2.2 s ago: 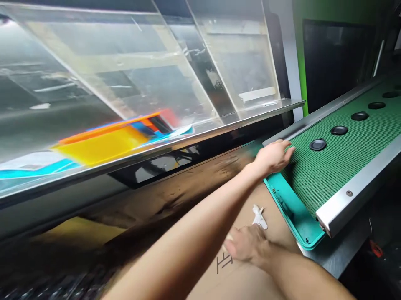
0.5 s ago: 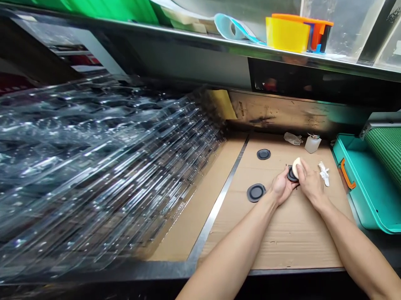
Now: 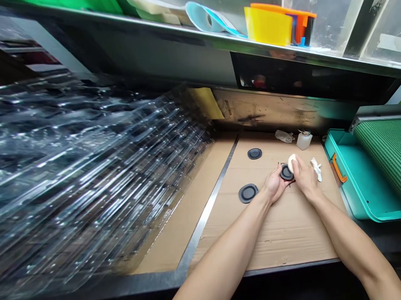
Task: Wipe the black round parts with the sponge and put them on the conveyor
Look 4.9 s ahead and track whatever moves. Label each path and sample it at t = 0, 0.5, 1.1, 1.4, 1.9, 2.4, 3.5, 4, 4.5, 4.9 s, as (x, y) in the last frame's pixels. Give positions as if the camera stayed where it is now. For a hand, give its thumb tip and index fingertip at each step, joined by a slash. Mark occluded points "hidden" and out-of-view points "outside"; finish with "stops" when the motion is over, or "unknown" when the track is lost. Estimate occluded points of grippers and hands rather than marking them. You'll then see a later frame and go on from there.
cream round sponge: (292, 163) (292, 164) (293, 171) (284, 183) (289, 174) (294, 167) (298, 166) (292, 175) (292, 179) (294, 165)
right hand: (290, 169)/(293, 161) (290, 170)/(293, 162) (296, 167)/(294, 162) (286, 178)/(283, 176) (288, 174)/(285, 169) (294, 166)/(293, 162) (298, 165)/(298, 160) (292, 171)/(289, 168) (293, 172)/(289, 170) (292, 166)/(293, 159)

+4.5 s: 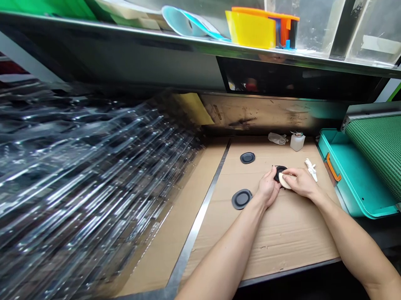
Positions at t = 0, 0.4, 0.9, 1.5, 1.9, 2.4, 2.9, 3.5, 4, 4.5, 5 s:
black round part: (279, 173) (280, 176) (279, 175) (279, 174) (280, 176) (284, 174) (284, 176) (270, 172) (280, 175) (280, 173) (275, 171)
cream round sponge: (284, 180) (285, 167) (284, 168) (292, 169) (291, 168) (289, 166) (293, 173) (299, 182) stops
small white cloth: (311, 169) (311, 169) (311, 169) (311, 169) (311, 169) (311, 169) (311, 169) (306, 167) (303, 146) (295, 130) (251, 168)
left hand: (276, 165)/(283, 167) (276, 166)/(284, 167) (275, 167)/(282, 167) (270, 166)/(282, 167) (274, 169)/(284, 166) (293, 178)/(275, 157) (293, 181)/(276, 155) (260, 164)/(273, 160) (272, 165)/(283, 166) (273, 163)/(283, 164) (267, 163)/(277, 159)
right hand: (287, 173)/(284, 171) (286, 167)/(287, 160) (284, 170)/(285, 163) (295, 166)/(295, 162) (294, 167)/(294, 164) (291, 171)/(290, 167) (287, 181)/(287, 180) (308, 166)/(312, 165) (310, 146)/(308, 142) (305, 130)/(302, 130) (281, 162)/(280, 161)

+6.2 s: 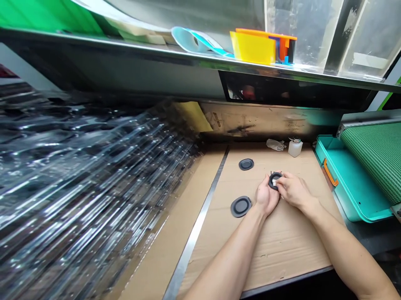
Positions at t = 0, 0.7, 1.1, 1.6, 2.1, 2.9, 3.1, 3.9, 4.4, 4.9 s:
cream round sponge: (298, 188) (298, 188) (298, 188) (298, 188) (298, 188) (298, 188) (298, 188) (293, 187) (273, 179) (280, 175)
small white cloth: (275, 182) (279, 176) (281, 173) (277, 173) (276, 178) (274, 182) (271, 181) (296, 179) (310, 178) (310, 178)
right hand: (276, 184)/(274, 186) (281, 178)/(280, 179) (282, 175)/(281, 176) (277, 178)/(277, 180) (276, 182)/(276, 183) (278, 182)/(279, 184) (275, 182)/(276, 183) (295, 179)/(295, 173) (273, 186)/(271, 175) (279, 181)/(278, 171)

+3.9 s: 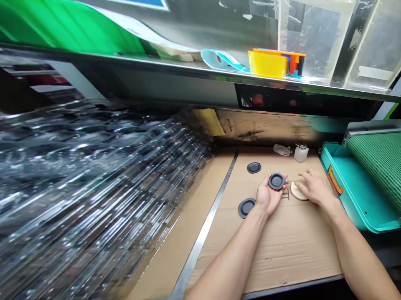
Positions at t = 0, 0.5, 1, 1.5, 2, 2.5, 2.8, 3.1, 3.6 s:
black round part: (276, 181) (277, 181) (280, 187) (280, 182) (291, 184) (291, 185) (285, 189) (282, 192) (247, 204)
cream round sponge: (298, 191) (277, 183) (287, 179) (293, 178) (294, 175) (292, 175) (291, 181) (292, 183) (298, 184)
small white cloth: (301, 184) (315, 184) stops
left hand: (270, 174)/(279, 172) (274, 175)/(282, 173) (278, 177)/(286, 177) (273, 178)/(282, 172) (294, 190)/(278, 167) (295, 188)/(281, 169) (287, 181)/(288, 183) (291, 196)/(286, 185) (258, 210)/(252, 187)
right hand: (301, 184)/(301, 177) (279, 190)/(277, 179) (285, 185)/(284, 175) (291, 187)/(289, 178) (293, 188)/(290, 182) (293, 187)/(291, 183) (290, 184)/(291, 177) stops

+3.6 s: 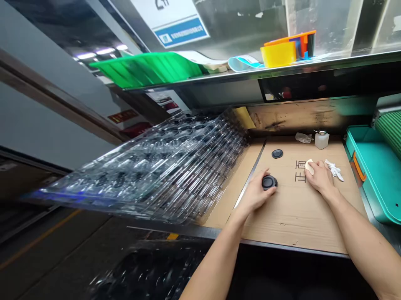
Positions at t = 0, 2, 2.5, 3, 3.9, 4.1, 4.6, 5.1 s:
black round part: hidden outside outside (338, 214) (290, 169) (291, 165) (294, 169) (296, 166)
cream round sponge: (309, 167) hidden (307, 169) (305, 169) (293, 168) (295, 163) (299, 162) (302, 160)
left hand: (277, 188)/(273, 169) outside unknown

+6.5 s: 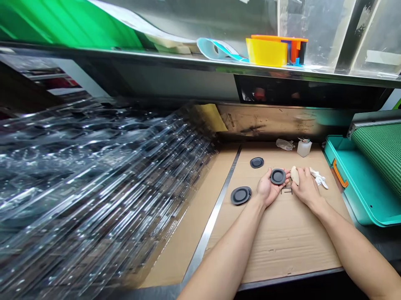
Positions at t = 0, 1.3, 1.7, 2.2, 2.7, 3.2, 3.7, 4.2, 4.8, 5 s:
black round part: (278, 177) (279, 178) (281, 177) (278, 176) (280, 177) (286, 180) (283, 178) (277, 175) (278, 175) (284, 181)
cream round sponge: (294, 175) (283, 177) (286, 169) (282, 175) (299, 169) (292, 172) (281, 184) (293, 179) (295, 190) hidden
small white cloth: (319, 178) (319, 178) (319, 178) (319, 178) (319, 178) (319, 178) (319, 178) (319, 178) (306, 170) (284, 177)
left hand: (272, 168)/(283, 169) (275, 169)/(286, 168) (275, 170)/(286, 168) (276, 169)/(285, 167) (272, 169)/(282, 169) (282, 172)/(290, 173) (278, 171)/(287, 170) (270, 170)/(279, 166) (273, 169)/(282, 168) (281, 172)/(291, 172)
right hand: (296, 181)/(296, 171) (285, 176)/(287, 171) (284, 175)/(288, 172) (280, 178)/(284, 173) (300, 168)/(303, 164) (292, 173)/(292, 168) (285, 179)/(285, 171) (293, 176)/(294, 175) (305, 171)/(304, 172) (288, 180)/(285, 180)

